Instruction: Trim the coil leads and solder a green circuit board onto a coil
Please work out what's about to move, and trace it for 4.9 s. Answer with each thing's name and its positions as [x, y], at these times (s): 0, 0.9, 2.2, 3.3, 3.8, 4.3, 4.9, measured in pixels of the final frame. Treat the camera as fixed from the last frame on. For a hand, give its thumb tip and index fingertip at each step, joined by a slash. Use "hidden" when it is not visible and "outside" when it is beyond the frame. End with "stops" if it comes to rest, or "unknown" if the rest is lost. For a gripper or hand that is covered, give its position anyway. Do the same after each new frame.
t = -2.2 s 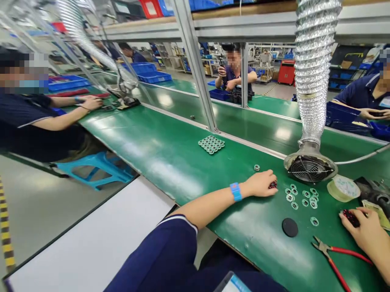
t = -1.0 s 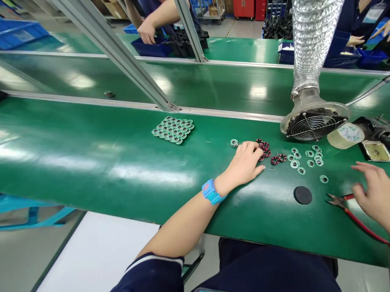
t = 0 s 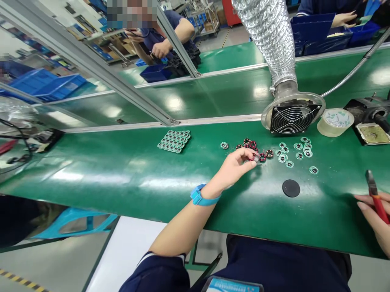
red-handled cutting pliers: [374, 195] [311, 166] [332, 170] [318, 201] [319, 199] [319, 200] [323, 202]
red and black wound coil: [260, 158] [287, 182] [292, 187] hidden hidden [288, 200] [290, 203]
left hand: [257, 163]/[251, 161] [292, 180]/[283, 180] [298, 192]/[297, 188] [298, 189]/[299, 195] [300, 189]/[303, 200] [298, 189]/[306, 205] [300, 193]/[309, 207]
right hand: [359, 204]/[356, 197] [288, 184]/[291, 178] [309, 184]/[309, 188] [328, 214]/[326, 216] [328, 215]/[322, 210] [330, 216]/[322, 212] [333, 215]/[327, 213]

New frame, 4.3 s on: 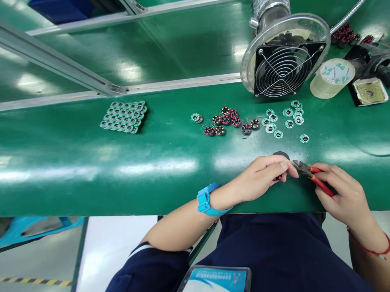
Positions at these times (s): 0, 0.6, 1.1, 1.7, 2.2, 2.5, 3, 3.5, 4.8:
red-handled cutting pliers: [311, 173] [315, 174] [316, 167] [318, 166] [322, 173] [319, 173] stops
red and black wound coil: [278, 178] [280, 180] [255, 144] stops
red and black wound coil: [246, 129] [246, 129] [252, 131] [261, 134] [296, 162] [290, 161] [287, 161] [287, 163] hidden
left hand: [290, 164]/[298, 180] [292, 169]/[301, 182] [259, 150]/[257, 131] [268, 142]/[267, 131] [305, 174]/[306, 168] [311, 168]/[302, 169] [308, 166]/[301, 168] [309, 167]/[303, 169] [301, 162]/[299, 170]
right hand: [318, 185]/[311, 182] [320, 183]/[316, 183] [321, 179]/[319, 176] [322, 179]/[319, 176] [327, 185]/[323, 182] [323, 187]/[318, 183] [319, 187]/[315, 185] stops

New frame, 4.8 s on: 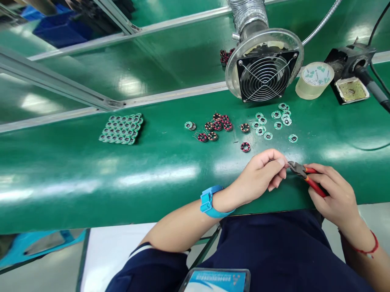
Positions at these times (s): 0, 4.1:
bunch of red wound coils: [226, 58] [167, 68]
left hand: [286, 161]/[284, 169] [178, 70]/[175, 69]

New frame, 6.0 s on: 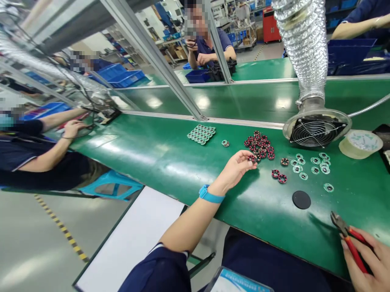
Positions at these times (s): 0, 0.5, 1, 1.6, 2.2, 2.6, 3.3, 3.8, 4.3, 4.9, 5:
red-handled cutting pliers: [346, 231] [334, 205] [384, 212] [366, 230] [374, 214] [374, 214] [351, 243] [347, 245] [346, 236] [338, 237] [338, 238]
red and black wound coil: [252, 160] [309, 218] [307, 212] [303, 211] [299, 206] [299, 211] [297, 220] [299, 224] hidden hidden hidden
left hand: [254, 163]/[251, 156] [317, 231]/[316, 217] [318, 222]/[315, 222] [320, 218]/[319, 223] [312, 214]/[312, 211] [309, 215]/[309, 220] [317, 228]/[318, 237] [319, 231]/[317, 239] [313, 226]/[315, 232] [315, 231]/[321, 254] [315, 232]/[321, 254]
right hand: [343, 248]/[343, 238] [316, 222]/[315, 220] [350, 224]/[348, 229] [371, 251]/[372, 237] [343, 220]/[364, 199] [378, 237]/outside [357, 253]/[347, 229] [356, 253]/[345, 231] [355, 246]/[346, 226] [347, 247]/[338, 225] [346, 247]/[337, 225]

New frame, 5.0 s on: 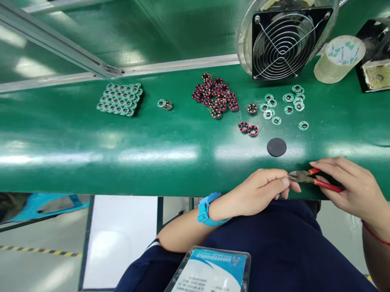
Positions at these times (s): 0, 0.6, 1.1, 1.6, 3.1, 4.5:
red-handled cutting pliers: [312, 177] [320, 177] [318, 178] [342, 142] stops
soldering iron: hidden hidden hidden hidden outside [336, 129]
left hand: [291, 182]/[297, 199] [291, 177]/[300, 191] [293, 176]/[299, 193] [288, 170]/[293, 163] [263, 113]/[265, 101] [282, 119]/[280, 123]
right hand: [317, 180]/[311, 165] [321, 180]/[316, 167] [319, 182]/[314, 171] [322, 170]/[333, 152] outside [304, 128]/[296, 110]

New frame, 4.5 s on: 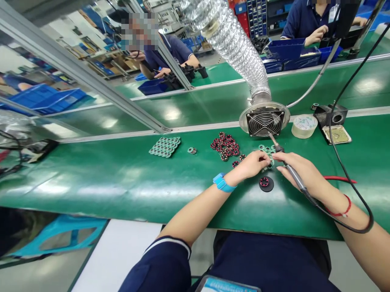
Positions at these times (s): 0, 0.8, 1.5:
soldering iron: [291, 170] [296, 180] [275, 189]
green ring circuit board: [271, 161] [282, 173] [266, 185]
left hand: [270, 162]/[269, 165] [261, 188]/[269, 173] [260, 186]/[261, 181]
right hand: [281, 169]/[273, 158] [280, 181]/[281, 162] [267, 190]/[260, 177]

